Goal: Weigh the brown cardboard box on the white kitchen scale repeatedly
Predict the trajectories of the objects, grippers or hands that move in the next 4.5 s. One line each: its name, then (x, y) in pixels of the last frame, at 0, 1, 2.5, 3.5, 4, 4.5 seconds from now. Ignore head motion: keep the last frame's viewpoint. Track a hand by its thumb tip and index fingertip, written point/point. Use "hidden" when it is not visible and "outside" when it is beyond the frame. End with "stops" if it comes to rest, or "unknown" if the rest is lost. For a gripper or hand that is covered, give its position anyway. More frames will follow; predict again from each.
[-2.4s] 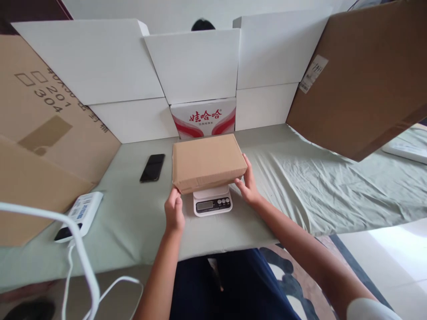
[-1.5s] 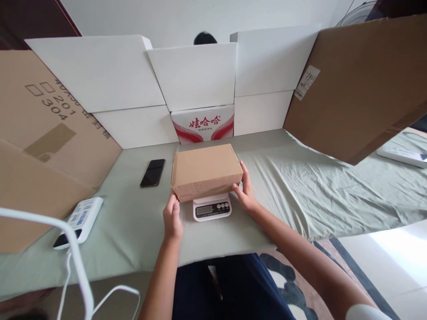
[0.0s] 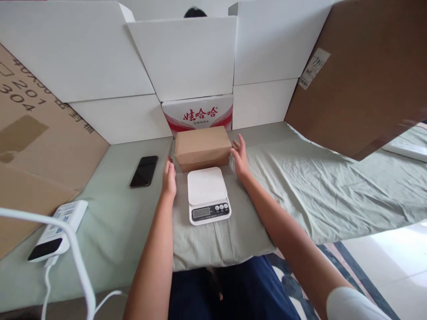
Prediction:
small brown cardboard box: (203, 148) (202, 148) (202, 148) (202, 148) (201, 143) (201, 163)
right hand: (232, 148)/(239, 135) (230, 150)/(233, 139) (226, 154)/(227, 140) (221, 156)/(226, 140) (224, 160)/(233, 136) unknown

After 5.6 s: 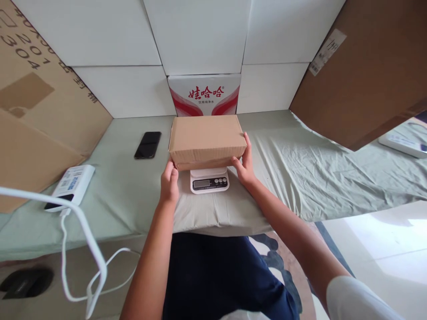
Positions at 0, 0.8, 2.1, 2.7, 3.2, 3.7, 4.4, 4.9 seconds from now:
small brown cardboard box: (207, 141) (207, 145) (207, 145) (207, 145) (206, 110) (205, 126) stops
left hand: (174, 170)/(179, 156) (164, 175)/(162, 156) (166, 172)/(171, 156) (167, 175)/(172, 160) unknown
right hand: (233, 158)/(245, 133) (241, 158)/(251, 134) (250, 142)/(248, 134) (247, 153)/(247, 137) (235, 127)/(243, 106) (225, 132)/(231, 119) (229, 131)/(235, 120) (229, 131)/(234, 122)

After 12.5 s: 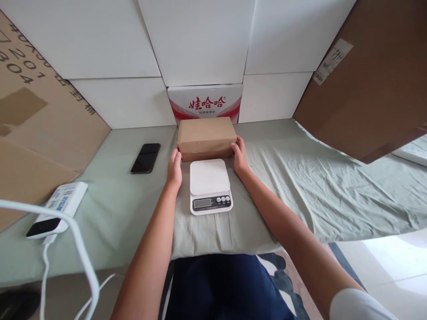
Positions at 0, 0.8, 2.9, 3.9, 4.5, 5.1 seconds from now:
small brown cardboard box: (207, 138) (207, 138) (214, 159) (211, 162) stops
left hand: (179, 150)/(183, 145) (179, 151)/(183, 145) (176, 195)/(179, 175) (171, 197)/(173, 178) (177, 204)/(171, 186) (178, 199)/(171, 182)

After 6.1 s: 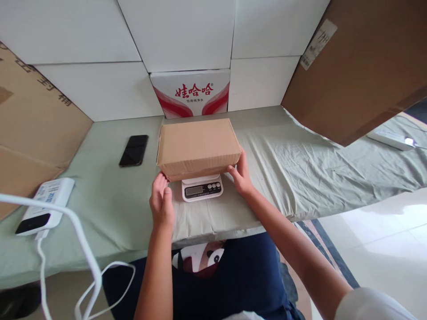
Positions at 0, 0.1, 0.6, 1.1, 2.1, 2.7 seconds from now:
small brown cardboard box: (198, 148) (199, 148) (197, 148) (199, 148) (198, 147) (193, 123)
left hand: (167, 188)/(162, 171) (167, 188)/(162, 171) (167, 187)/(162, 170) (168, 187)/(162, 170) (167, 185)/(159, 168) (168, 142)/(168, 139)
right hand: (229, 167)/(233, 143) (229, 167)/(233, 143) (228, 166)/(232, 143) (228, 166)/(233, 143) (228, 164)/(238, 138) (213, 135)/(220, 119)

